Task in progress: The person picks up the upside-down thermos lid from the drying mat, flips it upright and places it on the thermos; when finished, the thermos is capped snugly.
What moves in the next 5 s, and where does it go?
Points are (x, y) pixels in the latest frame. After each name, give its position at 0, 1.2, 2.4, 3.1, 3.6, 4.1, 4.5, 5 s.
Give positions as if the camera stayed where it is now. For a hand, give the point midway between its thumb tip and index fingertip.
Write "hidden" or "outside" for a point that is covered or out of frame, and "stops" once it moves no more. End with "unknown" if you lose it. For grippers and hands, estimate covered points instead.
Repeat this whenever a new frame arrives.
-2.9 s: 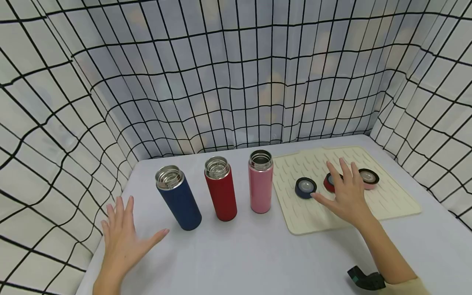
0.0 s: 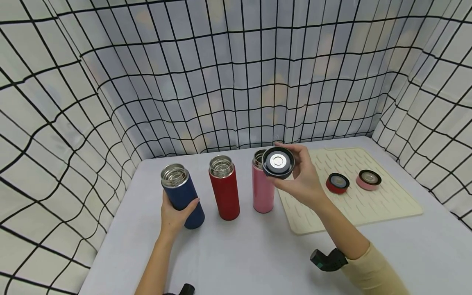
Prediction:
dark blue thermos lid: (278, 162) (177, 165) (168, 170) stops
right hand: (268, 164) (166, 164) (157, 169) (161, 166) stops

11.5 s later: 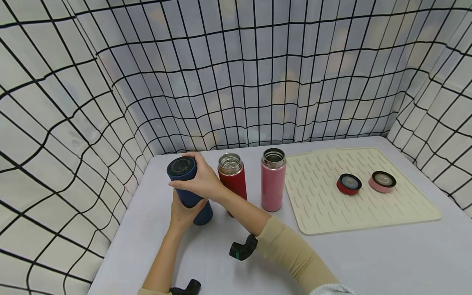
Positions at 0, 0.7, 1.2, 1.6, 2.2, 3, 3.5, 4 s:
left hand: (186, 188) (186, 188) (187, 188) (186, 189) (186, 189) (168, 193) (218, 194) (223, 182)
right hand: (170, 168) (170, 168) (171, 168) (171, 169) (170, 169) (222, 210) (309, 184) (348, 175)

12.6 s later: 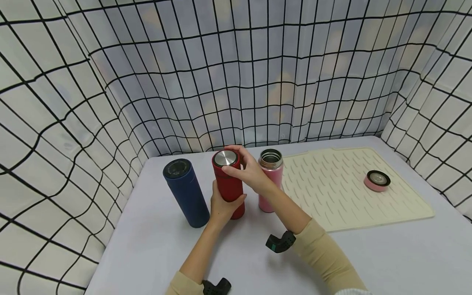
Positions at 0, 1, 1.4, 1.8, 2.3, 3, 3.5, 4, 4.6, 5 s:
pink thermos lid: (377, 181) (377, 181) (377, 181) (377, 181) (377, 181) (377, 181) (377, 181) (377, 181) (376, 178) (355, 167)
left hand: (226, 185) (226, 185) (226, 185) (225, 184) (226, 184) (222, 186) (240, 200) (260, 188) (263, 177) (264, 178)
right hand: (217, 157) (215, 161) (214, 158) (215, 160) (215, 161) (224, 165) (271, 186) (350, 164) (366, 178) (342, 166)

